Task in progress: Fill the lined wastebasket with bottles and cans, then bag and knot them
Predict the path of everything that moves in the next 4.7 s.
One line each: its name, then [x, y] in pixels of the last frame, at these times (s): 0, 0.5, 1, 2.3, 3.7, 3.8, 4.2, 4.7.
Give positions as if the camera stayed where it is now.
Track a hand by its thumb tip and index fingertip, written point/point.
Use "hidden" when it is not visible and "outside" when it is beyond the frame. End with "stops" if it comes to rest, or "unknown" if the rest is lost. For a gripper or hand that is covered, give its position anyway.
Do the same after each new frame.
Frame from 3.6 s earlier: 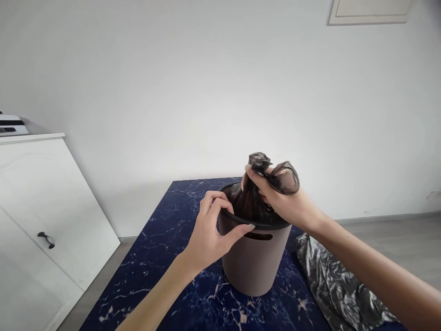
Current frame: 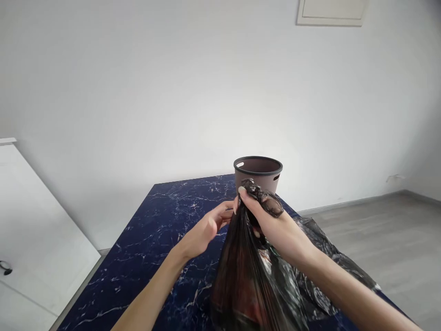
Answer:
filled black trash bag: [249, 274] [199, 237] [191, 221] [192, 224] [193, 233] [193, 234] [191, 233] [188, 230]
left hand: [221, 219]/[247, 207] [201, 194]/[210, 195] [175, 180]/[175, 185] [204, 195]/[205, 197] [214, 205]/[216, 199] [215, 205]/[217, 206] [205, 201]/[207, 202] [193, 193]/[199, 197]
right hand: [235, 193]/[240, 211] [207, 174]/[207, 190] [226, 157]/[226, 172] [192, 190]/[184, 191] [201, 184]/[194, 187] [199, 185]/[193, 189] [197, 196]/[195, 198] [203, 182]/[203, 194]

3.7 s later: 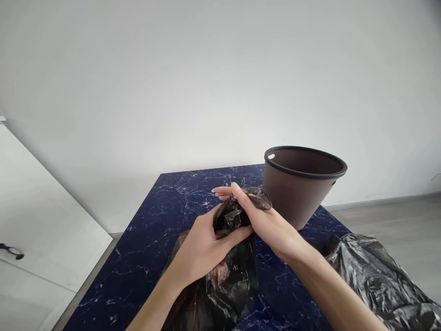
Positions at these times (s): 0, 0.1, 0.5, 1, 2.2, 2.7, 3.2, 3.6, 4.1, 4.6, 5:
filled black trash bag: [219, 279] [219, 281] [214, 274] [209, 268] [218, 279] [218, 276] [221, 278] [221, 270] [220, 270] [227, 281] [225, 287]
left hand: [251, 226]/[248, 211] [251, 225]/[251, 223] [231, 213]/[232, 212] [216, 203]/[222, 206] [241, 250]/[212, 196] [230, 231]/[227, 222] [243, 228]/[242, 232] [218, 208]/[219, 217] [200, 198]/[203, 215] [235, 215]/[225, 212] [244, 221]/[245, 216]
right hand: [229, 190]/[216, 191] [226, 192]/[213, 195] [223, 212]/[217, 209] [231, 186]/[229, 202] [214, 210]/[205, 227] [230, 194]/[221, 213] [229, 192]/[222, 205] [230, 198]/[230, 201] [260, 168]/[263, 185] [243, 181]/[229, 194] [229, 203]/[207, 199]

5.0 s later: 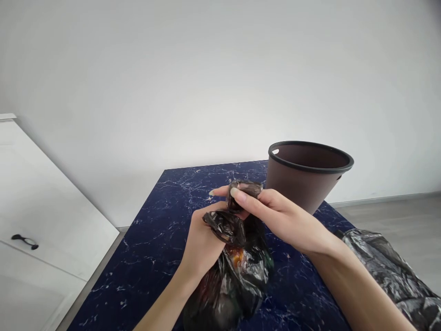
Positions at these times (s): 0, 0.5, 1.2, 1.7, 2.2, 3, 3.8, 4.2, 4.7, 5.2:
filled black trash bag: [229, 273] [223, 272] [217, 268] [225, 298] [230, 286] [237, 271] [226, 265] stops
left hand: [248, 212]/[249, 208] [234, 202]/[233, 200] [211, 187]/[219, 207] [226, 236]/[234, 244] [258, 258]/[243, 199] [245, 229]/[250, 212] [230, 213]/[235, 217] [223, 208]/[224, 218] [219, 192]/[227, 199] [224, 198]/[221, 195]
right hand: [233, 194]/[212, 191] [234, 228]/[224, 213] [232, 184]/[233, 197] [213, 291]/[222, 268] unknown

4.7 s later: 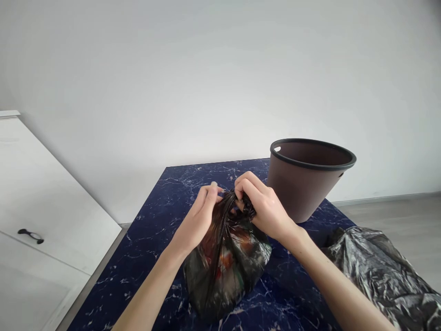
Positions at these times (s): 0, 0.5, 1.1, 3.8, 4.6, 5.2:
brown wastebasket with black rim: [305, 179] [305, 179] [305, 179] [302, 186] [268, 214] [266, 216]
filled black trash bag: [225, 257] [226, 258] [224, 259] outside [306, 197] [300, 203]
left hand: [221, 187]/[228, 195] [225, 193]/[222, 191] [210, 196]/[203, 194] [290, 190]/[285, 181] [257, 217]/[251, 219] [254, 229]/[251, 228]
right hand: [245, 202]/[243, 202] [234, 203]/[233, 204] [250, 237]/[256, 233] outside [324, 174]/[321, 171] [308, 180]/[304, 179]

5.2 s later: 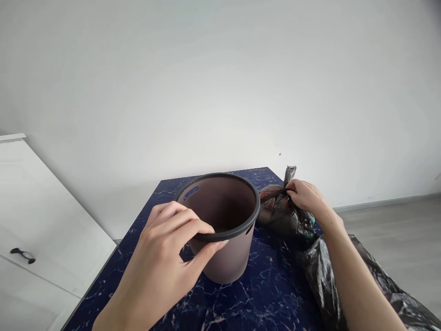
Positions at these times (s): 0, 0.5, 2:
brown wastebasket with black rim: [222, 226] [207, 233] [199, 231]
filled black trash bag: [284, 212] [281, 209] [252, 210]
left hand: [218, 237]/[214, 237] [197, 245]/[188, 244] [195, 252]/[192, 254]
right hand: [289, 190]/[286, 189] [292, 188]/[288, 186] [241, 184]/[236, 182]

